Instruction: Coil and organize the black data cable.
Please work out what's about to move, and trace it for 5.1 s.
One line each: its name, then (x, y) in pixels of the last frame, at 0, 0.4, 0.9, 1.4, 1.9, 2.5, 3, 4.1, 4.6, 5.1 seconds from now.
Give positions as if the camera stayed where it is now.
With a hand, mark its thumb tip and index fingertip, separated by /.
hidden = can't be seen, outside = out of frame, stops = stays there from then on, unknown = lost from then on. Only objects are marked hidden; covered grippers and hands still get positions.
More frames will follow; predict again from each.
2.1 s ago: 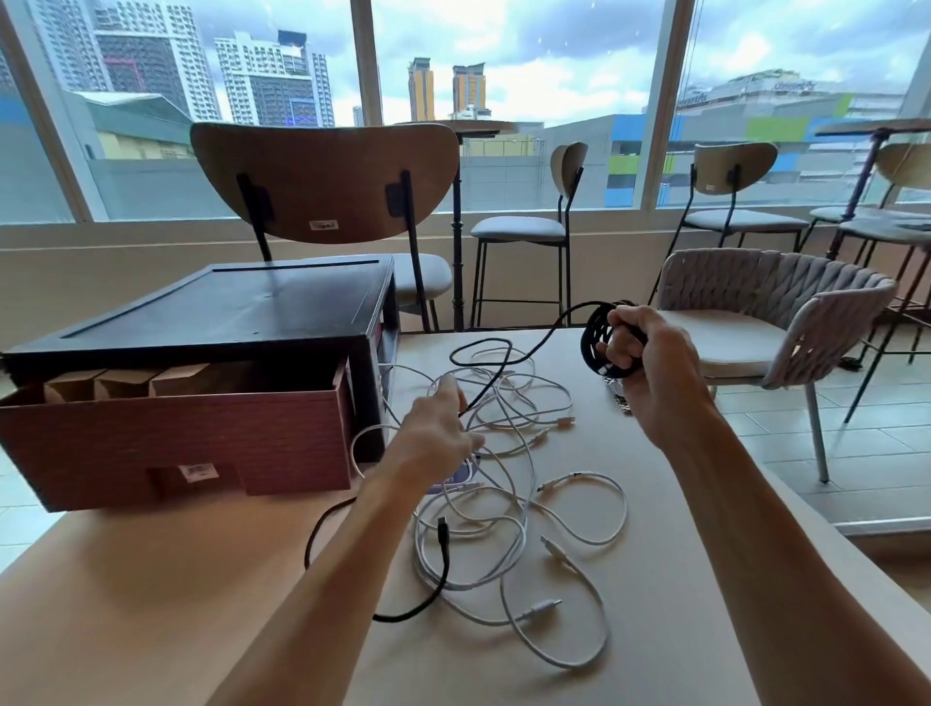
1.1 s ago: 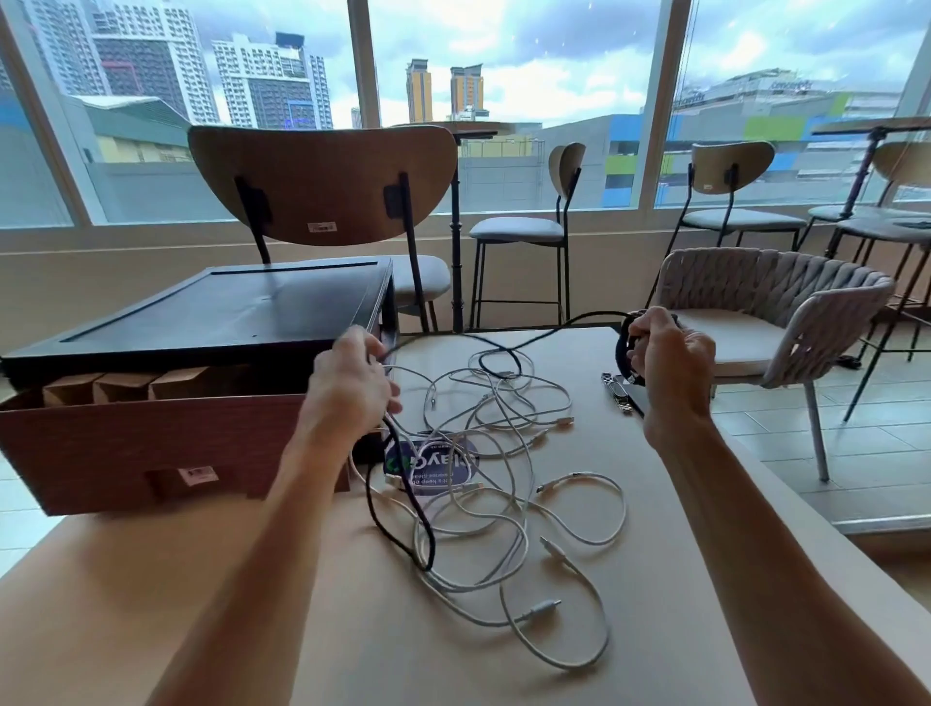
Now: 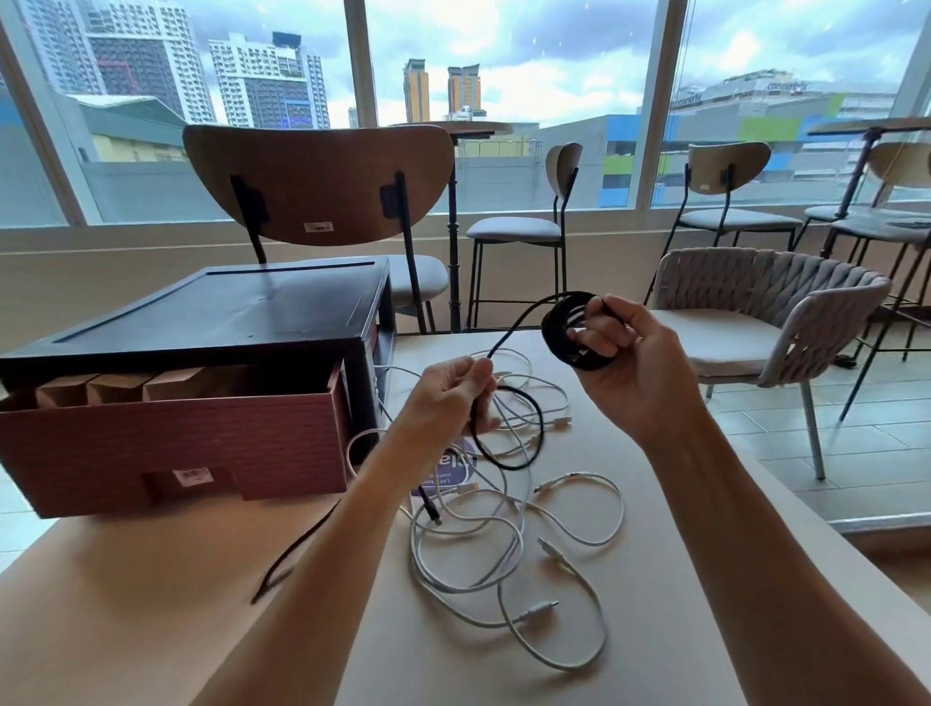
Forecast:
black data cable: (561, 332) (579, 335) (552, 354) (526, 374) (527, 379) (564, 400) (537, 369) (527, 357) (528, 344) (532, 347)
left hand: (489, 366)/(495, 390) (491, 420)/(498, 427) (541, 428)/(536, 444) (475, 385)/(486, 380) (406, 294)/(402, 259) (362, 310)/(377, 296) (429, 380)/(392, 311) (427, 353)/(451, 281) (517, 388)/(526, 349) (426, 329)/(444, 303)
right hand: (602, 299)/(598, 307) (602, 307)/(583, 300) (554, 332)/(524, 354) (515, 390)/(503, 400) (509, 396)/(517, 412) (554, 365)/(539, 374) (563, 330)/(520, 332) (559, 329)/(523, 330) (573, 319)/(534, 318) (567, 318)/(536, 317)

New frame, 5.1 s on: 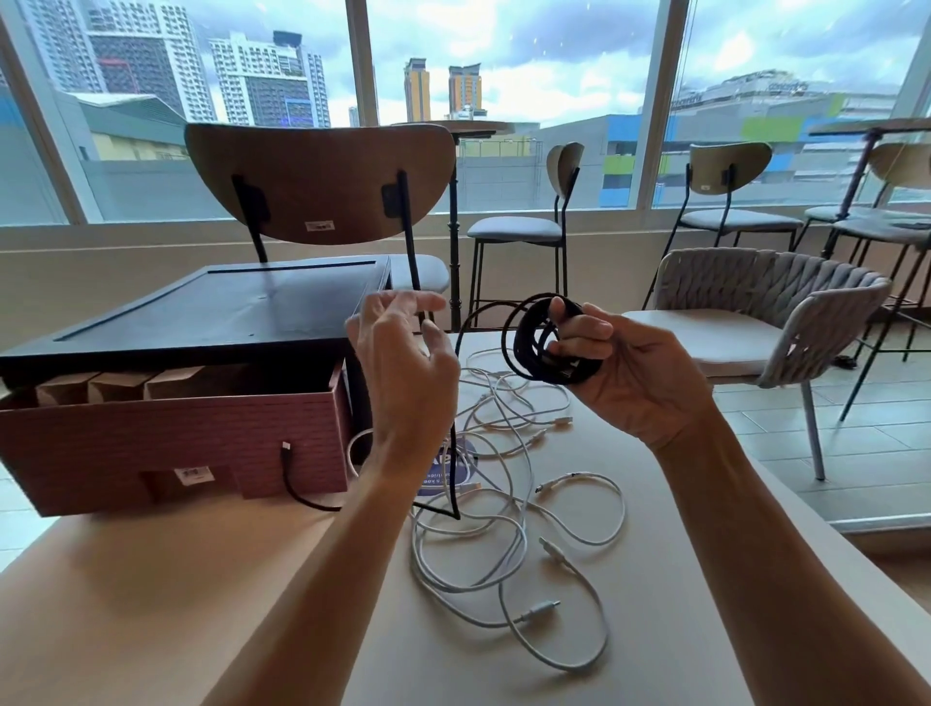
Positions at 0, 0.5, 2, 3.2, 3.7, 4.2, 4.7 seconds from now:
black data cable: (534, 346) (531, 340) (532, 384) (510, 366) (504, 381) (477, 397) (473, 404)
left hand: (428, 328)/(447, 302) (459, 309)/(513, 301) (482, 328)/(474, 338) (496, 319)/(512, 307) (506, 329)/(521, 355) (470, 328)/(491, 332) (467, 318)/(496, 319)
right hand: (569, 318)/(539, 317) (572, 313)/(536, 310) (521, 355)/(496, 385) (553, 322)/(532, 341) (539, 325)/(519, 348) (494, 351)/(482, 366) (483, 353)/(472, 365)

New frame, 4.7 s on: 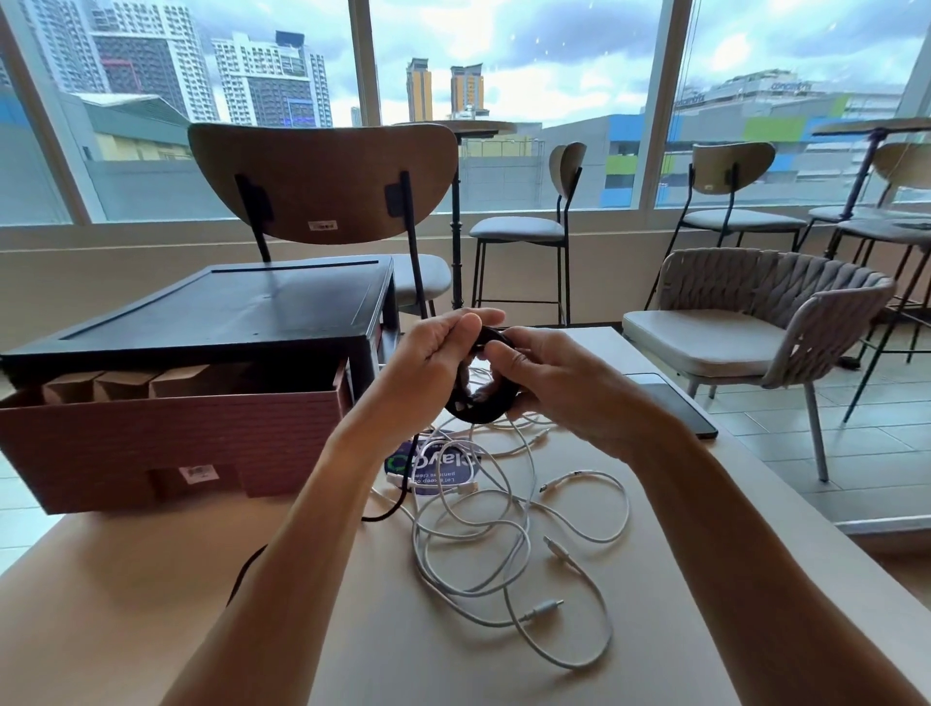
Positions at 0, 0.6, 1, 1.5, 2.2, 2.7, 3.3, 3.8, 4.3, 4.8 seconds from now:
black data cable: (477, 403) (481, 384) (482, 394) (582, 310) (678, 293) (570, 304) (509, 326) (502, 352) (498, 368) (494, 351)
left hand: (471, 317)/(500, 318) (462, 326)/(488, 310) (472, 325)/(496, 320) (445, 366)/(454, 382) (423, 394)/(427, 403) (405, 333)/(413, 316) (386, 340)/(394, 331) (439, 328)/(450, 316) (510, 353)/(507, 353) (524, 383)/(519, 366)
right hand: (488, 352)/(476, 364) (499, 342)/(490, 355) (505, 340)/(490, 348) (628, 284)/(613, 296) (704, 296)/(696, 308) (614, 291)/(601, 308) (550, 300)/(525, 318) (537, 324)/(521, 343) (524, 329)/(509, 332) (523, 328)/(510, 339)

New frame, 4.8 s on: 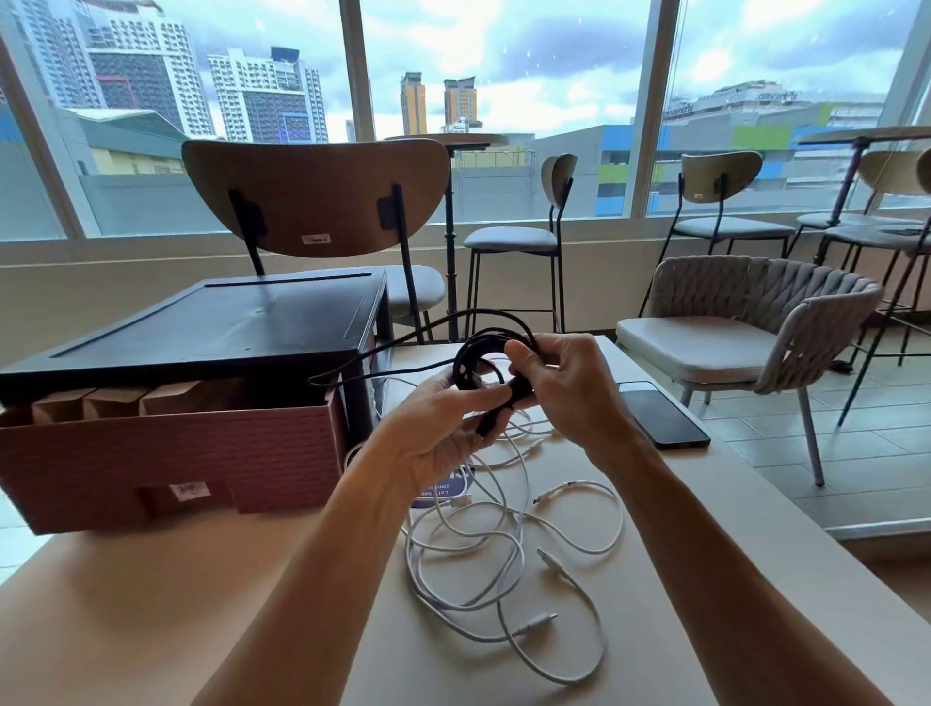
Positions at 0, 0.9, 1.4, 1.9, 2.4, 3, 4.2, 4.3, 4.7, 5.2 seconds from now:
black data cable: (484, 364) (548, 355) (491, 360) (502, 372) (499, 380) (483, 395) (442, 373) (443, 372) (437, 387) (473, 461)
left hand: (513, 396)/(509, 378) (486, 423)/(476, 375) (440, 324)/(447, 327) (468, 380)/(471, 373) (472, 333)/(487, 324) (457, 344)/(479, 335) (406, 335)/(433, 318) (408, 334)/(435, 318) (409, 350)/(436, 339) (469, 419)/(491, 427)
right hand: (512, 340)/(500, 351) (580, 330)/(573, 349) (523, 329)/(513, 347) (535, 332)/(526, 334) (523, 336)/(510, 350) (495, 351)/(479, 351) (442, 497)/(402, 461) (446, 513)/(395, 472) (594, 295)/(578, 262) (695, 259)/(703, 233)

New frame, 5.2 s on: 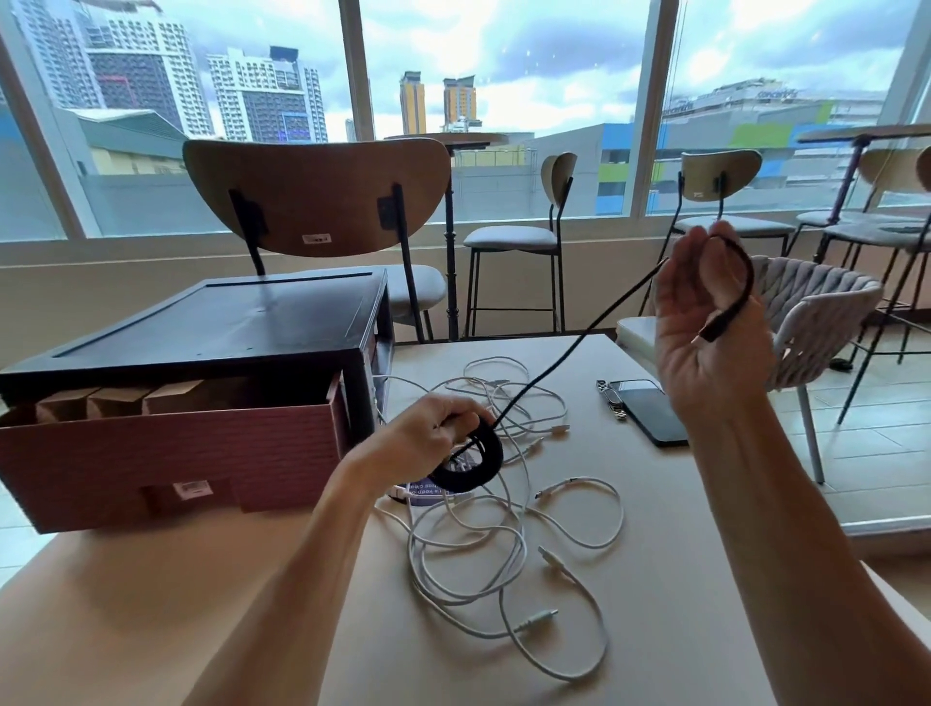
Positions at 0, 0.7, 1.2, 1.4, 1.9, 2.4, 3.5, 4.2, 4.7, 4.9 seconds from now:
black data cable: (474, 459) (485, 429) (486, 375) (481, 374) (488, 374) (520, 341) (531, 345) (513, 361) (490, 381) (500, 363)
left hand: (470, 417)/(492, 425) (469, 385)/(491, 389) (452, 341)/(478, 338) (447, 331)/(450, 326) (456, 338)/(444, 323) (429, 381)/(400, 350) (411, 334)/(411, 336) (409, 313)/(409, 323) (457, 352)/(485, 356) (518, 380)/(504, 362)
right hand: (694, 257)/(703, 231) (560, 311)/(549, 295) (482, 364)/(466, 367) (489, 347)/(469, 339) (492, 348)/(474, 336) (545, 315)/(525, 307) (553, 319)/(533, 311) (533, 335)/(513, 330) (508, 355)/(496, 358) (518, 347)/(499, 347)

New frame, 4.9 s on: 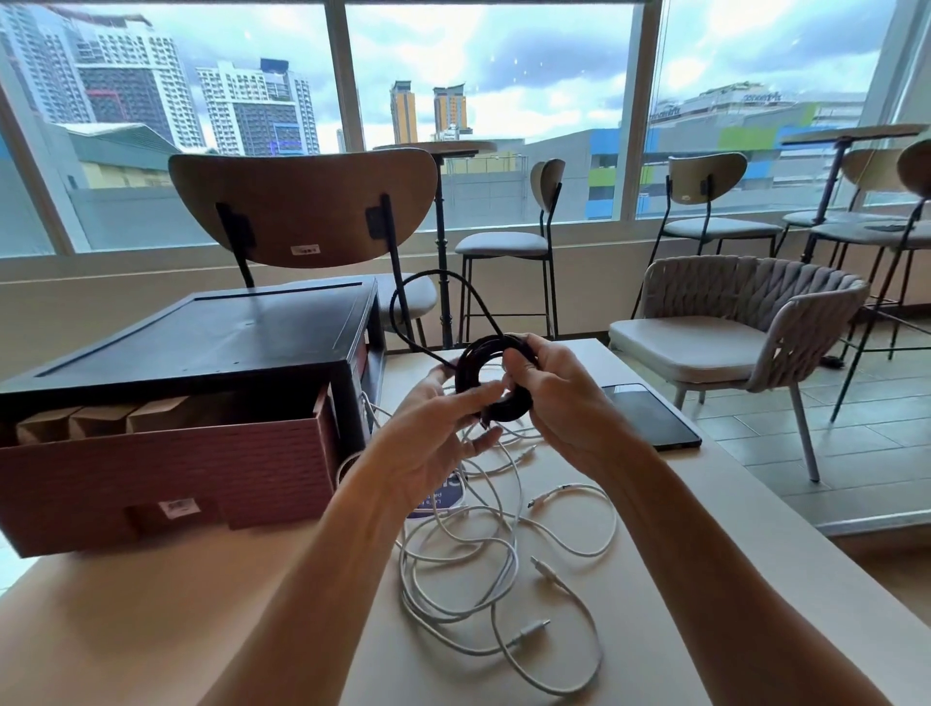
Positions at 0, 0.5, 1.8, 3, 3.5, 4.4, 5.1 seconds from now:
black data cable: (487, 373) (552, 349) (469, 368) (429, 330) (450, 341) (467, 363) (482, 371)
left hand: (504, 389)/(491, 371) (481, 457)/(482, 448) (446, 332)/(463, 331) (396, 315)/(412, 290) (414, 326)/(430, 303) (441, 353)/(450, 324) (479, 347)/(472, 327)
right hand: (505, 356)/(485, 356) (577, 324)/(566, 308) (492, 333)/(502, 323) (515, 370)/(507, 388) (497, 394)/(518, 423) (510, 346)/(480, 360) (492, 348)/(487, 360)

